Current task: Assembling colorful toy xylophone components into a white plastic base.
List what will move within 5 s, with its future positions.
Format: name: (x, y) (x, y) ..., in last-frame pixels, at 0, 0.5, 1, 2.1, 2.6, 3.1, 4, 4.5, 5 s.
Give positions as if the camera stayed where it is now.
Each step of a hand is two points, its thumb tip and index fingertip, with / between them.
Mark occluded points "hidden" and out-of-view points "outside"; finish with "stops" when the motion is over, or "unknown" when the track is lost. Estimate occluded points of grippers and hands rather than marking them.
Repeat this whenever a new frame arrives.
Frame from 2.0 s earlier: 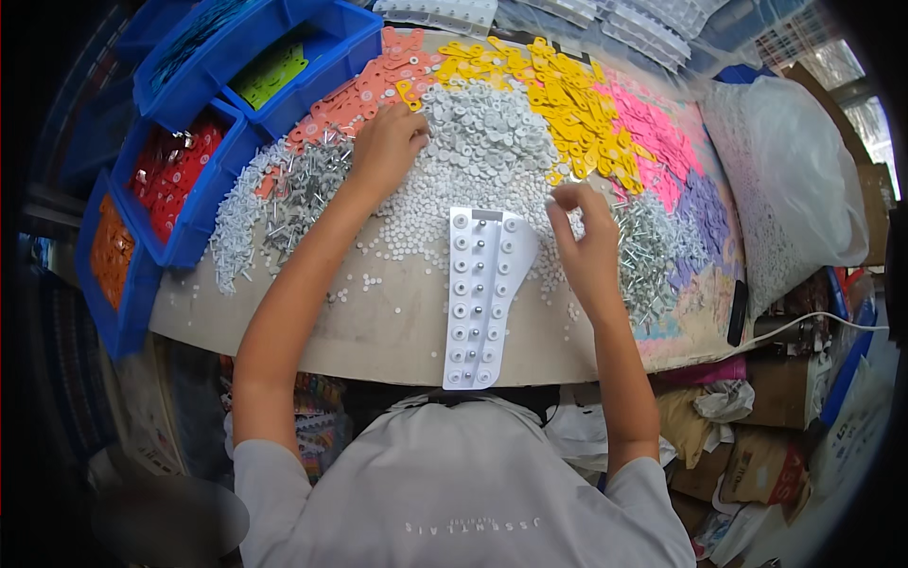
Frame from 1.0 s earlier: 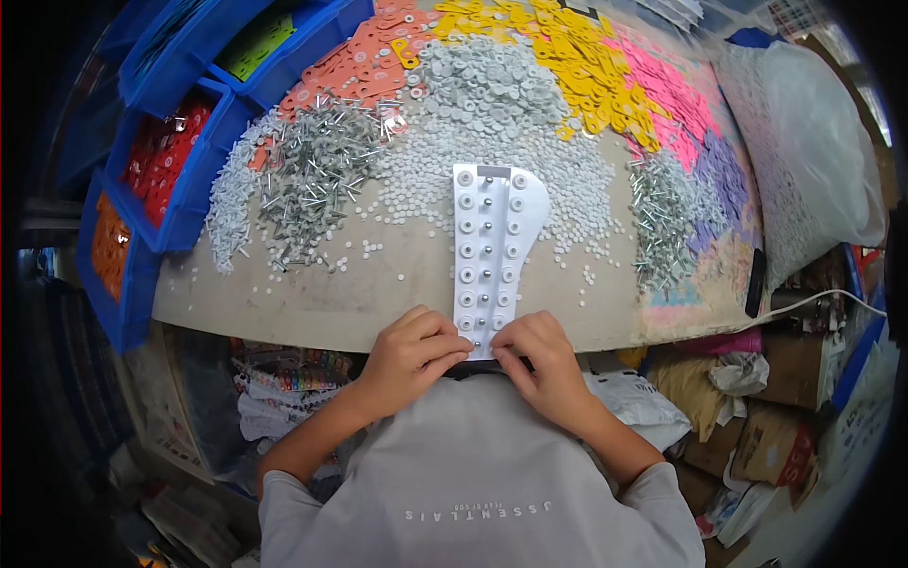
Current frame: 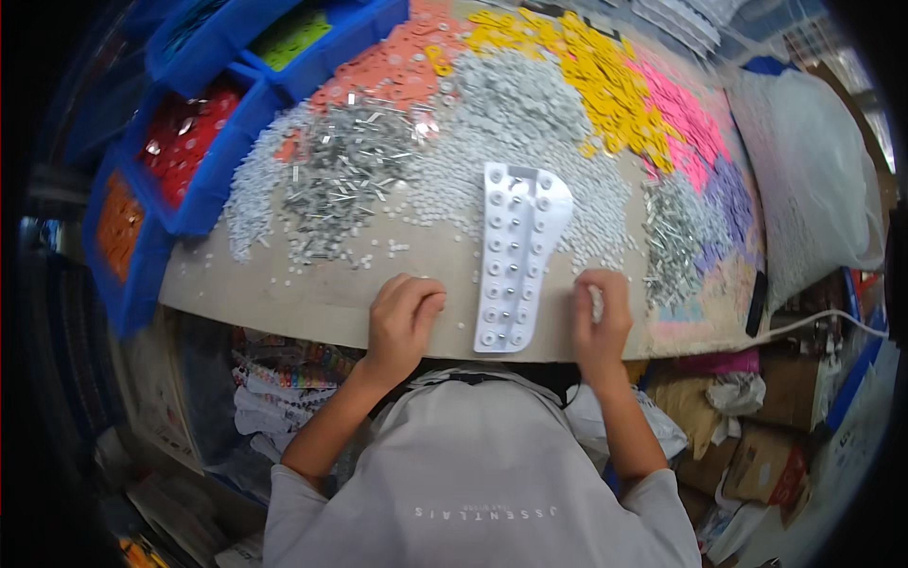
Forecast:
orange xylophone bar: hidden hidden hidden (102, 254) (397, 169) (530, 177) stops
red xylophone bar: hidden hidden hidden (442, 119) (520, 204) (512, 204) (525, 203) stops
left hand: (449, 302)/(445, 300) (175, 223)/(158, 212) (170, 245)/(171, 242) (103, 252)/(108, 249) (362, 177)/(366, 176) (496, 174)/(492, 171) (211, 32)/(205, 24) (238, 40)/(238, 42) (248, 34)/(243, 41)
right hand: (580, 295)/(581, 285) (368, 190)/(354, 167) (216, 179)/(211, 157) (458, 118)/(467, 96) (522, 201)/(531, 200) (507, 201)/(552, 153) (507, 185)/(529, 138) (349, 27)/(341, 11) (362, 60)/(363, 50)

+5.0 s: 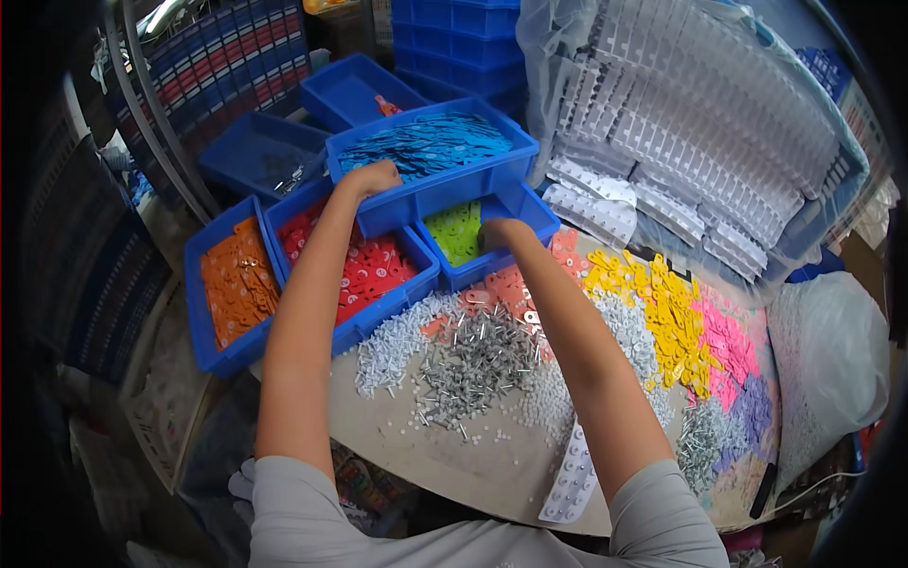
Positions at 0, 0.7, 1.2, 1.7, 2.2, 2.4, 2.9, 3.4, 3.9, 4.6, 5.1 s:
blue xylophone bar: hidden hidden (377, 156) (533, 351) (559, 441) (544, 423) (587, 434) stops
green xylophone bar: hidden (491, 228) (644, 380) (645, 434) (624, 446) (583, 453) stops
salmon xylophone bar: hidden hidden hidden hidden hidden hidden hidden hidden hidden (519, 310) (561, 404)
yellow xylophone bar: hidden hidden hidden hidden hidden hidden hidden hidden hidden (659, 370) (650, 412)
left hand: (405, 192)/(397, 193) (393, 186)/(402, 173) (376, 138)/(381, 138) (517, 338)/(507, 307) (542, 445)/(538, 429) (534, 433)/(529, 428) (565, 433)/(562, 427) (575, 430)/(572, 418) (521, 314)/(522, 306) (523, 308)/(516, 301) (556, 416)/(550, 411)
right hand: (484, 254)/(485, 243) (505, 225)/(500, 215) (643, 388)/(636, 378) (641, 446)/(640, 434) (625, 453)/(626, 452) (591, 457)/(596, 453) (579, 451)/(604, 426) (577, 452)/(611, 420) (627, 428)/(640, 412) (655, 378)/(664, 377) (662, 425)/(667, 424)

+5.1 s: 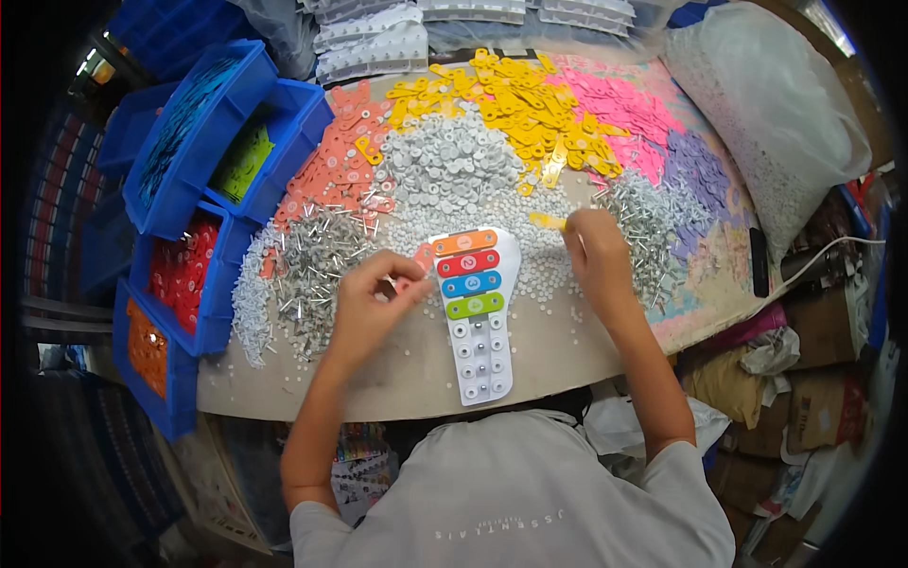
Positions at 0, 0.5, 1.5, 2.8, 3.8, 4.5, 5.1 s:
salmon xylophone bar: (416, 267) (466, 319) (447, 327) (475, 318) stops
yellow xylophone bar: (549, 220) (557, 310) (546, 333) (479, 352) (480, 339) stops
pink xylophone bar: hidden hidden hidden hidden hidden (621, 143) (477, 361)
left hand: (418, 282)/(407, 281) (457, 329)/(456, 322) (447, 336)/(454, 328) (458, 351)/(429, 318) (486, 399)/(454, 346) (486, 398)/(453, 345) (457, 361)/(438, 329)
right hand: (572, 231)/(575, 228) (568, 315)/(573, 294) (548, 329)/(537, 303) (495, 351)/(501, 345) (627, 136)/(624, 132) (625, 146)/(624, 137) (491, 354)/(506, 348)

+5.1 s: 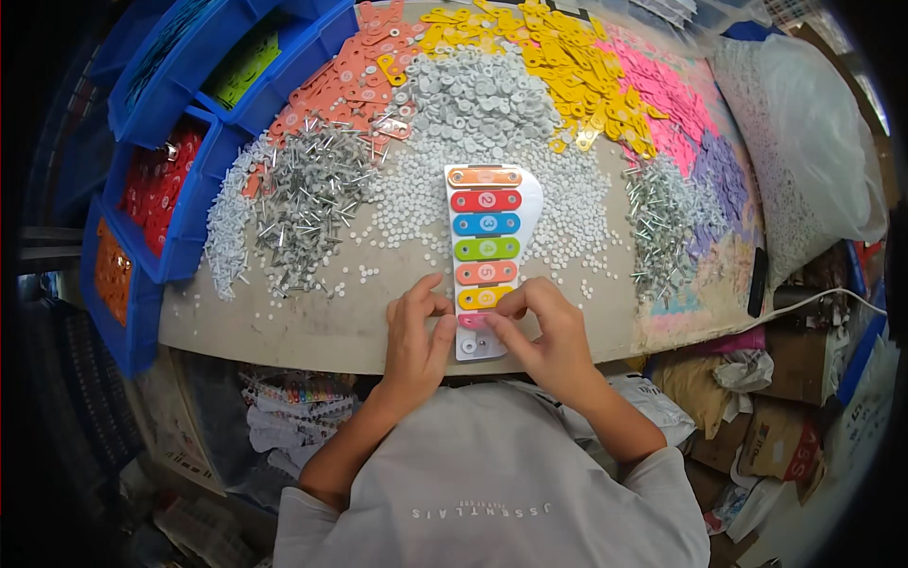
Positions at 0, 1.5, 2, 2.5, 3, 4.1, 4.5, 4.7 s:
purple xylophone bar: hidden (699, 236) (615, 290) (478, 348) stops
small white plastic pin: hidden hidden hidden hidden hidden (379, 288) (407, 297) (414, 280)
left hand: (454, 317)/(438, 277) (432, 304)/(431, 295) (439, 314)/(437, 292) (466, 340)/(449, 297) (353, 302)/(346, 285) (365, 294)/(365, 283) (397, 299)/(397, 293) (403, 280)/(405, 276)
right hand: (496, 317)/(514, 313) (705, 247)/(709, 250) (628, 298)/(621, 274) (496, 345)/(505, 334) (561, 305)/(566, 324) (698, 268)/(699, 266) (688, 248)/(690, 244) (704, 237)/(706, 238)

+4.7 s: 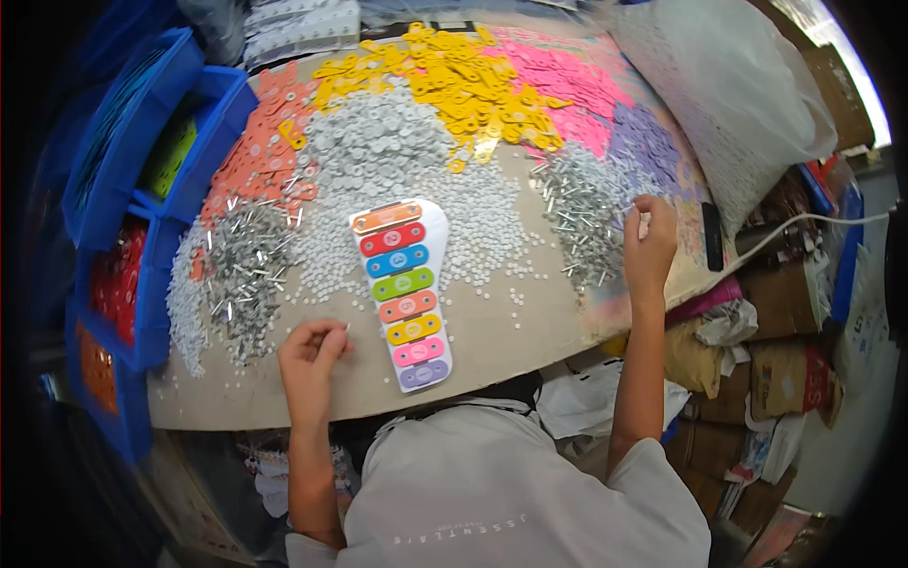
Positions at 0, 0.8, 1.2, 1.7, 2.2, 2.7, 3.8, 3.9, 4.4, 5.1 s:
small white plastic pin: (345, 328) (363, 221) (359, 221) (376, 219) (371, 221) (362, 225) stops
small white plastic pin: (634, 207) (399, 212) (403, 209) (406, 213) stops
small white plastic pin: hidden hidden hidden hidden hidden hidden (196, 259) (231, 253) (356, 246) (368, 244)
small white plastic pin: hidden hidden hidden hidden hidden hidden (519, 229) (465, 252) (412, 232) (413, 230)
left hand: (339, 330)/(341, 326) (367, 215)/(372, 219) (364, 210)/(368, 214) (388, 208)/(370, 236) (381, 212)/(362, 229) (199, 245)/(202, 232) (206, 265)/(203, 261) (238, 267)/(236, 256) (357, 245)/(363, 244) (377, 229)/(357, 225)
right hand: (630, 210)/(633, 211) (428, 209)/(428, 204) (421, 203)/(436, 201) (420, 204)/(451, 218) (427, 201)/(449, 213) (630, 197)/(626, 175) (535, 225)/(530, 223) (487, 246)/(481, 246) (429, 226)/(430, 229) (417, 229)/(438, 203)

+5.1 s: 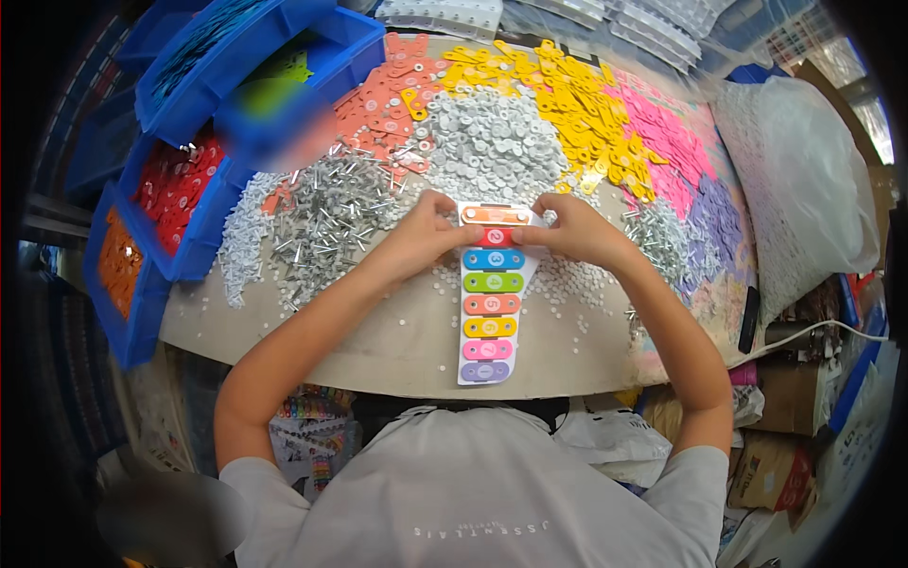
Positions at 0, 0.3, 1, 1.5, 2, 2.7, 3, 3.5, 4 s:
small white plastic pin: hidden hidden hidden hidden (397, 235) (475, 254) (476, 256) stops
small white plastic pin: hidden hidden hidden hidden (690, 254) (527, 251) (521, 259) (522, 261) (527, 269)
left hand: (478, 222)/(456, 213) (493, 233)/(469, 230) (350, 169)/(347, 162) (288, 177)/(289, 169) (392, 247)/(390, 226) (467, 255)/(473, 256) (472, 254)/(476, 256) (485, 259)/(461, 238) (486, 259)/(470, 230)
right hand: (514, 235)/(534, 217) (515, 240)/(535, 229) (657, 218)/(659, 207) (694, 259)/(695, 251) (689, 261)/(692, 255) (539, 258)/(545, 253) (529, 266)/(529, 261) (526, 255)/(552, 211) (514, 259)/(528, 230)

